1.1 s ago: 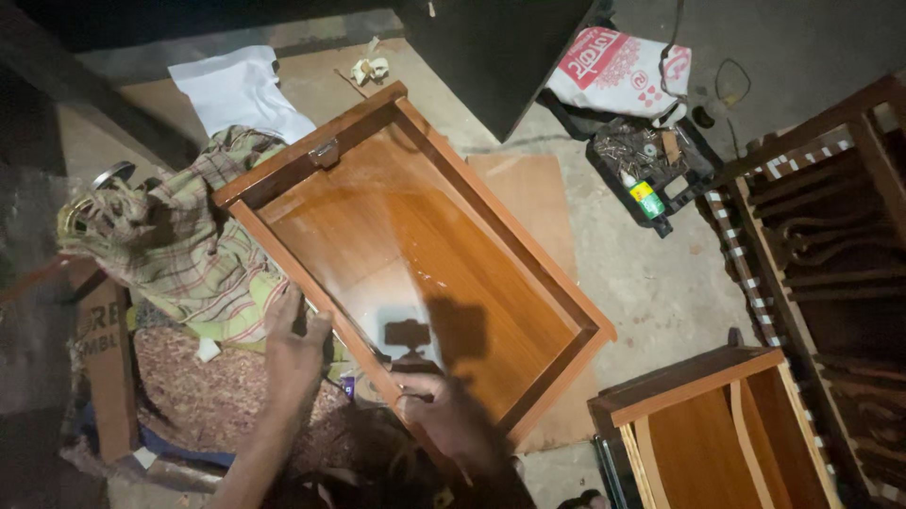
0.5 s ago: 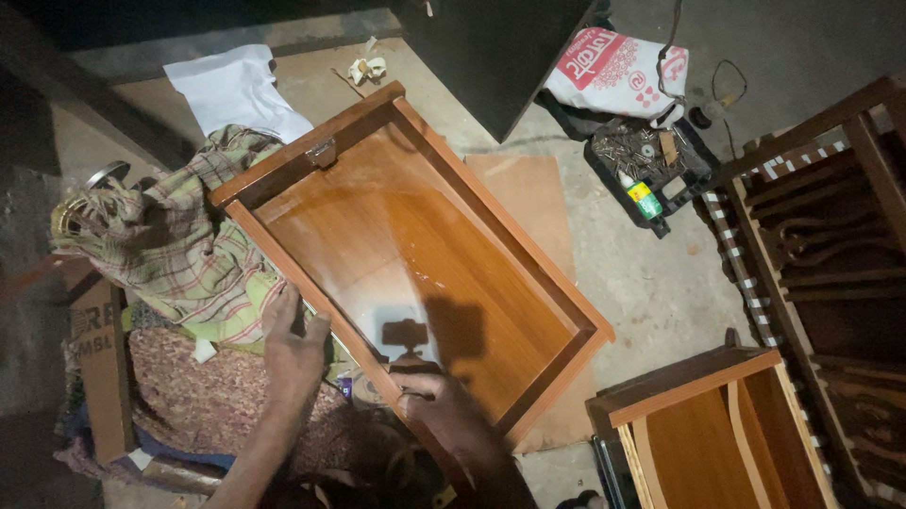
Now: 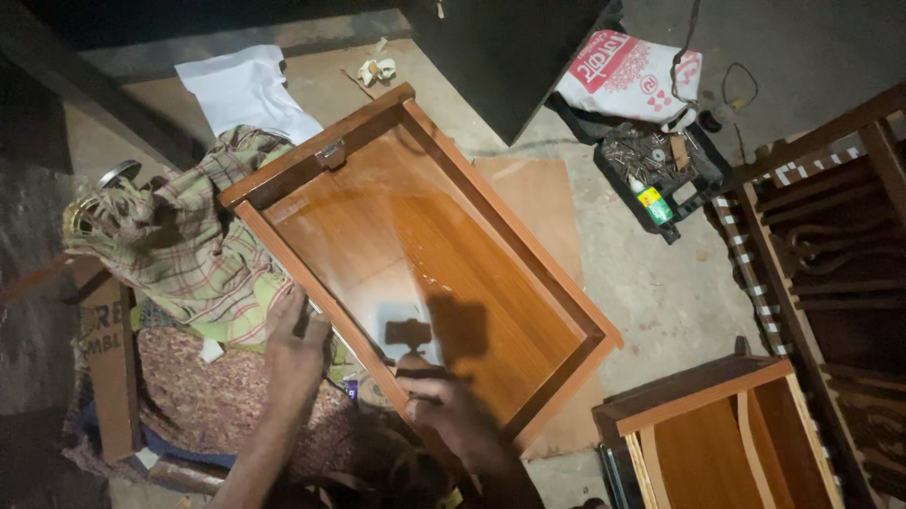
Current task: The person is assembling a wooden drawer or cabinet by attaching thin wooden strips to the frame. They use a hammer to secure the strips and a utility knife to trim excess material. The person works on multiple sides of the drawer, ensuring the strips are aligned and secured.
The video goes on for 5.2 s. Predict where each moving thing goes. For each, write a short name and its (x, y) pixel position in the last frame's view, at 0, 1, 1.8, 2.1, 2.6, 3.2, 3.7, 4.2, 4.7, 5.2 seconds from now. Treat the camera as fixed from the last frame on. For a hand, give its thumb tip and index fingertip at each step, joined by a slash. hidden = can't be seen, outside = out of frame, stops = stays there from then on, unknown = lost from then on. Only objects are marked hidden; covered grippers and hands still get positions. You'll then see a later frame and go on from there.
yellow-handled knife: (428, 434) (432, 433) hidden hidden (483, 425) (501, 451) (500, 449) (496, 445) (504, 449) (500, 482)
left hand: (321, 316)/(299, 286) (307, 310)/(336, 300) (350, 349)/(372, 336) (347, 349)/(367, 331) (365, 387)/(389, 362) (392, 403)/(419, 377) (407, 439)/(429, 392) (416, 435)/(436, 399) (405, 440)/(430, 405) (425, 445)/(444, 408)
right hand: (410, 407)/(396, 382) (416, 410)/(405, 391) (422, 416)/(423, 405) (432, 426)/(440, 399) (469, 470)/(473, 443) (476, 478)/(483, 457) (476, 486)/(488, 459) (476, 486)/(487, 470) (469, 462)/(483, 458) (451, 460)/(465, 451)

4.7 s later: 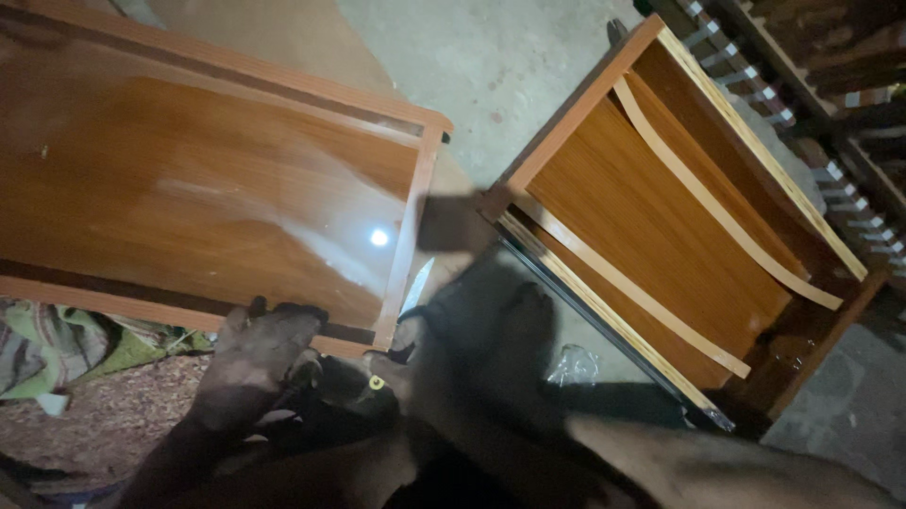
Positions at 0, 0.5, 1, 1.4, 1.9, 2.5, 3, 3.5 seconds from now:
yellow-handled knife: (403, 322) (428, 348) (421, 347) (417, 346) (410, 345) (408, 340) (405, 339) (399, 342)
left hand: (306, 370)/(311, 323) (332, 361)/(332, 317) outside outside (224, 358)/(192, 335) (285, 348)/(285, 327) (250, 321)/(242, 310) (193, 258)/(195, 255)
right hand: (369, 358)/(385, 344) (366, 359)/(380, 341) (350, 340)/(362, 319) (403, 365)/(411, 342) (388, 367)/(395, 342) (381, 372)/(399, 340) (380, 370)/(393, 342) (380, 371)/(388, 353)

